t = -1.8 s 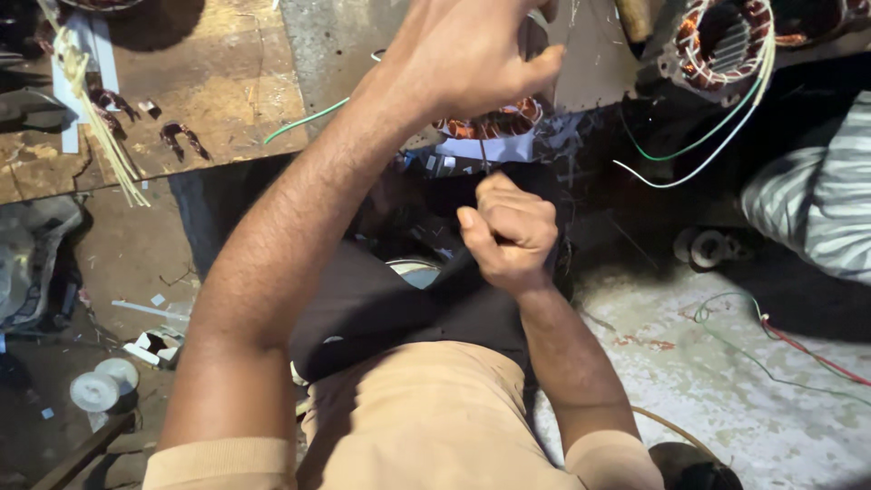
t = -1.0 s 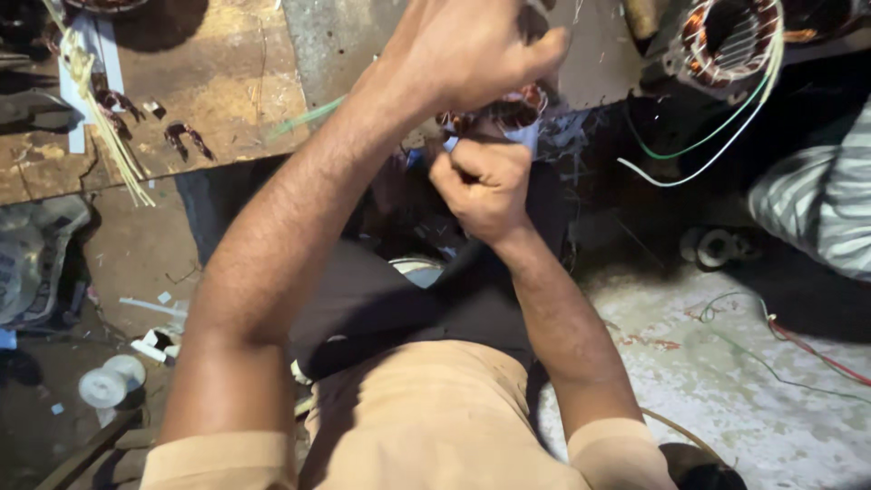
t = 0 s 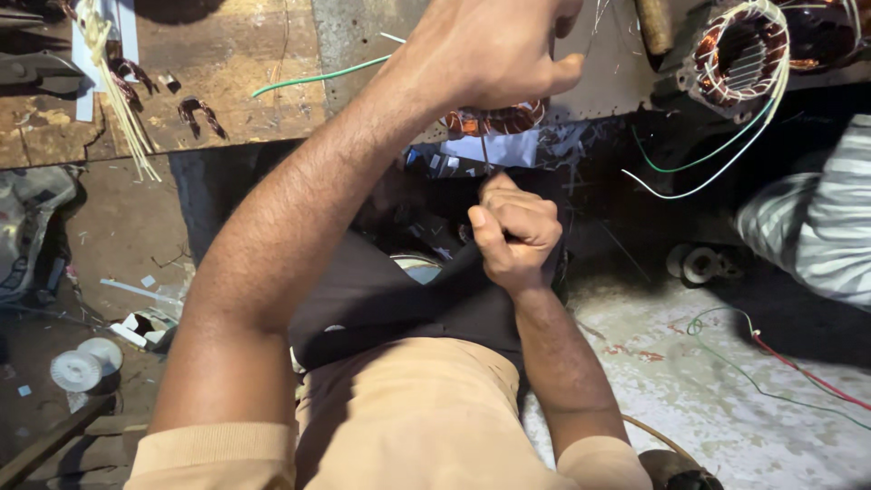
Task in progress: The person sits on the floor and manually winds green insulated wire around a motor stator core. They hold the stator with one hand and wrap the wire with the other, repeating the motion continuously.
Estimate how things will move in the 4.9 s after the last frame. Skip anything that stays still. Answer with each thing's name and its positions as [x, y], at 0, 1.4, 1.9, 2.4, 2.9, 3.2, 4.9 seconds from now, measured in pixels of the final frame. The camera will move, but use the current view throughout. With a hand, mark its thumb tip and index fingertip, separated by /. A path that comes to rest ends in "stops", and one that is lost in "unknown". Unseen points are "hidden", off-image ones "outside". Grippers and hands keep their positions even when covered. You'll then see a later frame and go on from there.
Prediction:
copper-wound motor stator with lead wires: [495, 98] [527, 100] [526, 105] [531, 101] [529, 104] [532, 104] [530, 62]
thin metal blade tool with wooden handle: [490, 171] [506, 167] [506, 163] [505, 127] [504, 177] [517, 167] [506, 123]
left hand: [565, 66]/[542, 29] [594, 86]/[572, 48] [591, 90]/[569, 53] [596, 91]/[579, 45] [591, 86]/[569, 52] [593, 88]/[571, 58] [534, 17]/[525, 9]
right hand: [475, 207]/[495, 236] [492, 201]/[511, 234] [473, 202]/[497, 229] [453, 142]/[476, 175] [471, 201]/[501, 235] [495, 199]/[517, 231] [449, 137]/[480, 173]

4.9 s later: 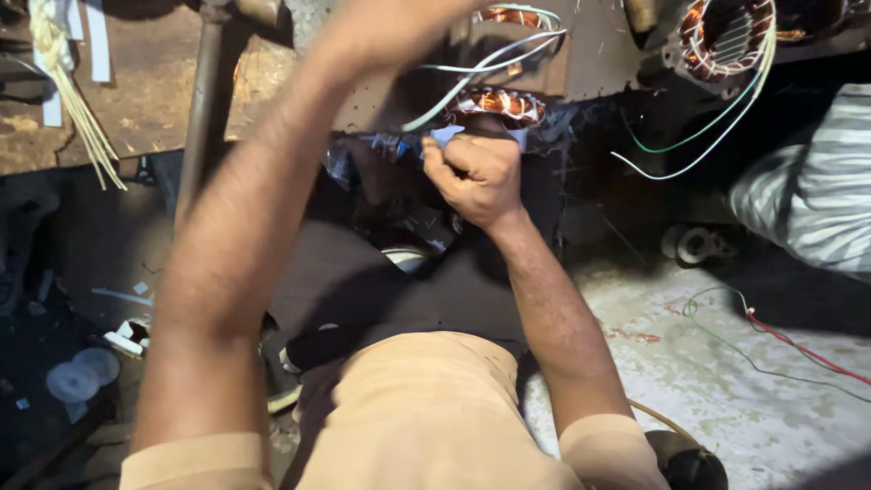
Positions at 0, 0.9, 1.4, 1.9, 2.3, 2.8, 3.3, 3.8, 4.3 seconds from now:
copper-wound motor stator with lead wires: [504, 65] [479, 84] [481, 84] [478, 81] [447, 79] [447, 69] [445, 68] [456, 66] [453, 73]
thin metal blade tool with wooden handle: [485, 125] [528, 214] [544, 98] [487, 183] [448, 243] [440, 171] [442, 172] [430, 128] [446, 169]
left hand: [503, 21]/[495, 13] [525, 75]/outside [515, 102]/outside [518, 99]/outside [514, 63]/[477, 5] [476, 57]/[467, 11] [472, 50]/[466, 6] [477, 54]/[470, 11] [490, 64]/[473, 19]
right hand: [429, 142]/[462, 176] [510, 282]/[520, 297] [601, 111]/[580, 168] [779, 157]/[718, 188] [414, 319]/[449, 323] [428, 214]/[452, 238] [429, 215]/[453, 239] [373, 154]/[405, 188] [409, 220]/[447, 244]

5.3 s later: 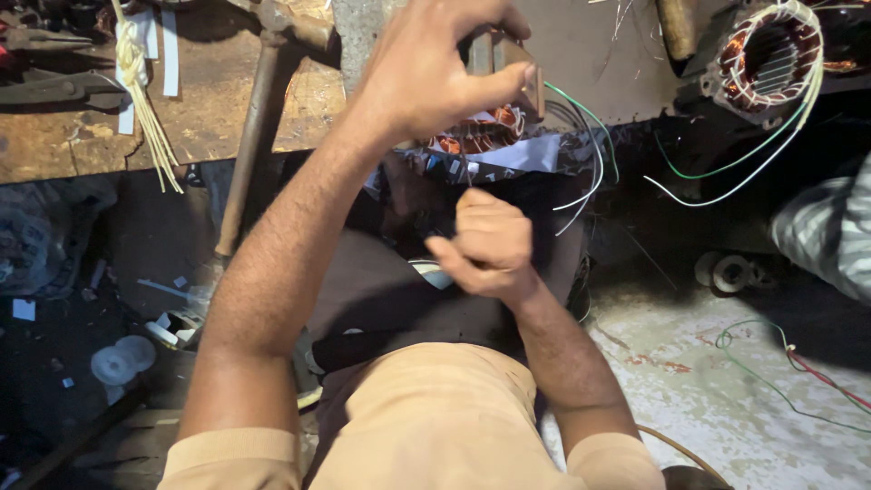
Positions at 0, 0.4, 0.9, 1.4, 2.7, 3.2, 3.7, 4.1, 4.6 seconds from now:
copper-wound motor stator with lead wires: [487, 87] [489, 90] [486, 93] [486, 98] [485, 99] [488, 101] [486, 97] [493, 105] [494, 109]
thin metal blade tool with wooden handle: [470, 188] [464, 166] [466, 201] [480, 196] [487, 187] [479, 188] [469, 163] [465, 155] [482, 182]
left hand: [518, 80]/[507, 33] [521, 78]/[510, 32] [526, 89]/[513, 41] [531, 90]/[516, 46] [547, 93]/[528, 44] [550, 94]/[529, 49] [551, 100]/[532, 44] [551, 105]/[527, 68] [552, 103]/[534, 65]
right hand: [431, 234]/[470, 255] [407, 192]/[448, 221] [420, 246]/[457, 267] [457, 236]/[490, 262] [453, 233]/[491, 257] [426, 235]/[471, 256] [419, 185]/[461, 213] [411, 181]/[447, 209] [453, 224]/[491, 250]

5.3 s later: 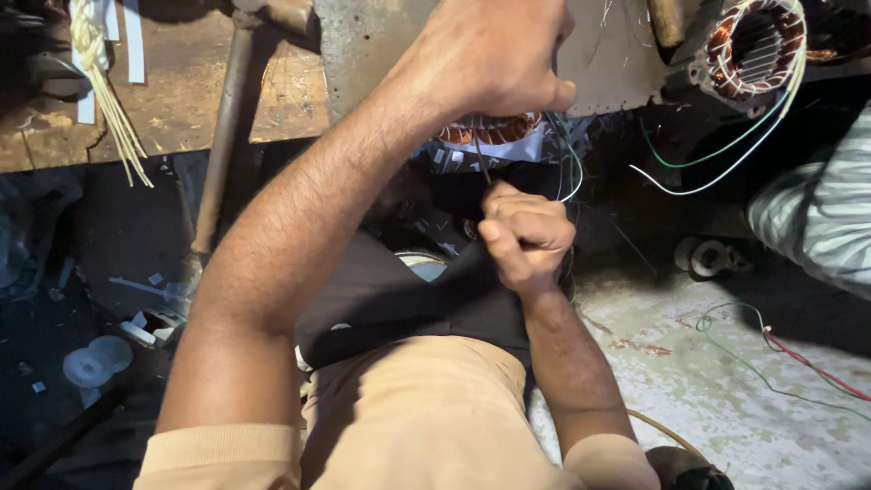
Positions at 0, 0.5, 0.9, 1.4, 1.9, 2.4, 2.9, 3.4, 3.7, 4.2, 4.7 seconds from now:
copper-wound motor stator with lead wires: [494, 98] [496, 96] [494, 102] [493, 104] [501, 99] [498, 103] [497, 103] [502, 99] [495, 78] [485, 74] [478, 65]
thin metal blade tool with wooden handle: [490, 182] [499, 175] [478, 183] [470, 148] [474, 138] [486, 175] [492, 182] [483, 141] [480, 148] [481, 218] [433, 250]
left hand: [556, 93]/[536, 54] [556, 93]/[538, 53] [553, 95]/[532, 63] [553, 103]/[535, 65] [553, 95]/[536, 54] [552, 99]/[533, 64] [550, 99]/[524, 73] [569, 114]/[531, 68] [506, 63]/[517, 16] [485, 27]/outside [527, 10]/outside
right hand: [487, 221]/[506, 249] [485, 218]/[520, 244] [421, 228]/[474, 250] [414, 175]/[448, 202] [414, 166]/[447, 197] [447, 218]/[481, 245] [448, 224]/[489, 251] [422, 171]/[454, 199] [417, 178]/[460, 204] [455, 251]/[501, 275] [505, 208]/[501, 256]

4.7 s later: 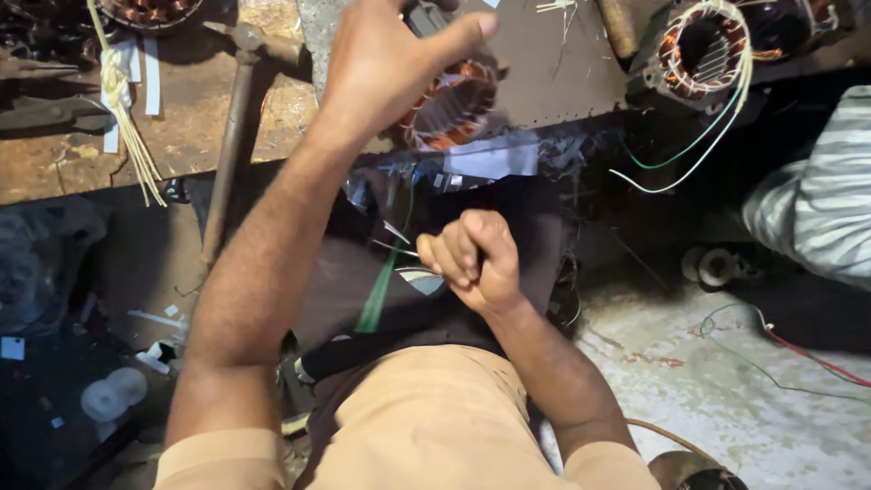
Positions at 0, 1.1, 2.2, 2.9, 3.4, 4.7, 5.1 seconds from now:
thin metal blade tool with wooden handle: [419, 255] [444, 181] [443, 178] [427, 146] [454, 191] [435, 162] [433, 174]
left hand: [482, 30]/[448, 9] [471, 67]/[457, 28] [459, 55]/[450, 22] [464, 63]/[452, 24] [480, 72]/[465, 32] [486, 77]/[470, 35] [492, 78]/[472, 34]
right hand: [483, 210]/[485, 257] [448, 222]/[465, 243] [439, 223]/[470, 243] [367, 178]/[409, 202] [420, 254]/[458, 268] [383, 186]/[425, 212] [386, 213]/[426, 235]

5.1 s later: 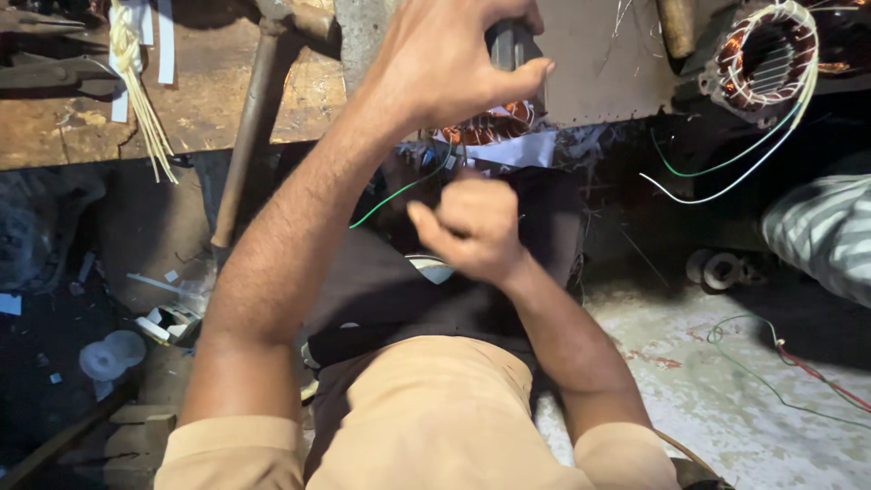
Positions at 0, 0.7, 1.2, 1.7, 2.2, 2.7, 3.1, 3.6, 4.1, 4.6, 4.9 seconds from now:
copper-wound motor stator with lead wires: [493, 84] [493, 90] [497, 83] [496, 94] [496, 96] [501, 94] [506, 111] stops
thin metal blade tool with wooden handle: [467, 170] [485, 180] [474, 139] [489, 178] [486, 182] [478, 138] [493, 202] [501, 184] [494, 169] [485, 138] [499, 206]
left hand: [539, 74]/[521, 25] [548, 82]/[527, 34] [549, 73]/[530, 20] [553, 85]/[531, 39] [555, 92]/[537, 43] [565, 91]/[542, 43] [575, 108]/[544, 69] [585, 114]/[549, 66] [582, 120]/[558, 70] [580, 111]/[560, 50] [577, 115]/[552, 67]
right hand: [415, 208]/[453, 233] [448, 224]/[481, 245] [415, 175]/[451, 197] [447, 220]/[476, 244] [436, 229]/[481, 250] [420, 174]/[457, 199] [449, 236]/[483, 263] [480, 224]/[511, 251] [441, 201]/[480, 229] [432, 163]/[466, 189] [454, 244]/[489, 268]

